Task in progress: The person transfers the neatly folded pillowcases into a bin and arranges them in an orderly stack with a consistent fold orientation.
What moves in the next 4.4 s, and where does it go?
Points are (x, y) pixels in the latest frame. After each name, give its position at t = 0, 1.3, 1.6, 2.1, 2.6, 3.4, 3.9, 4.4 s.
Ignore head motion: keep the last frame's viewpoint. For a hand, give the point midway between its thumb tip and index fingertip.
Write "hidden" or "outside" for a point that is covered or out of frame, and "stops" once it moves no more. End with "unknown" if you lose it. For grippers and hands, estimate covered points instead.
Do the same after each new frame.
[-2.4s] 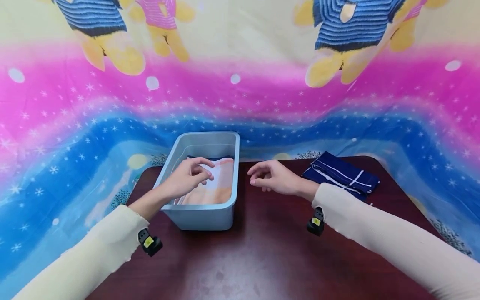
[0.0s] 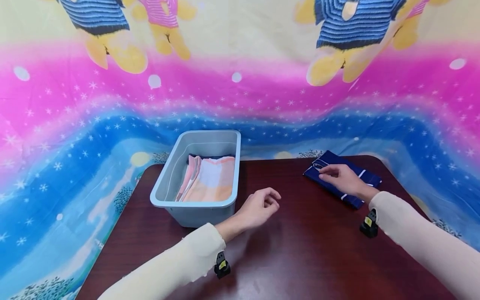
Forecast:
folded navy pillowcase with white stripes: (343, 176) (341, 177) (338, 179) (331, 184) (323, 189) (311, 191) (304, 194) (300, 198)
left hand: (282, 203) (277, 210) stops
right hand: (322, 175) (353, 190) (349, 192) (340, 199) (333, 202) (321, 208) (312, 212) (302, 213)

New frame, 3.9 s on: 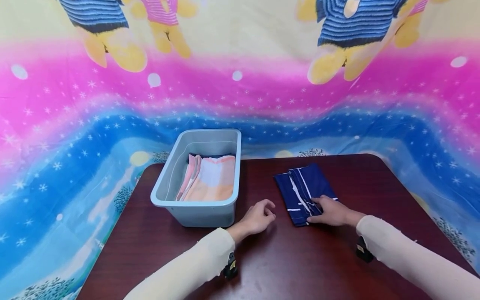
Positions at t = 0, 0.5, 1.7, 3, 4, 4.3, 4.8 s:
left hand: (277, 212) (277, 212) (282, 205) (284, 207) (281, 198) stops
right hand: (313, 211) (303, 212) (329, 195) (318, 196) stops

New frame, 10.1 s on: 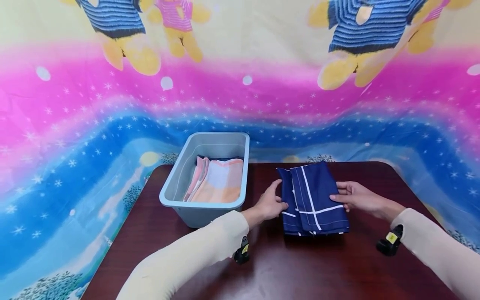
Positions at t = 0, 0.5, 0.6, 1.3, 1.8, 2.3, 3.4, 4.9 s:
folded navy pillowcase with white stripes: (313, 198) (314, 193) (314, 192) (310, 183) (298, 179) (284, 175) (256, 171) (220, 165)
left hand: (288, 192) (290, 186) (289, 184) (284, 171) (272, 165) (260, 161) (232, 161) (200, 153)
right hand: (331, 192) (333, 187) (332, 186) (330, 175) (321, 170) (308, 166) (282, 163) (247, 159)

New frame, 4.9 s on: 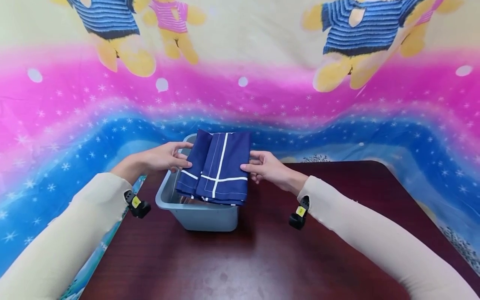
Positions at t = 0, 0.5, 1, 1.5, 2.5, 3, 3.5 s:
folded navy pillowcase with white stripes: (216, 167) (212, 164) (206, 165) (206, 168) (206, 170) (207, 170) hidden
left hand: (196, 154) (190, 154) (186, 157) (188, 160) (186, 165) (187, 166) unknown
right hand: (242, 160) (238, 157) (234, 158) (234, 160) stops

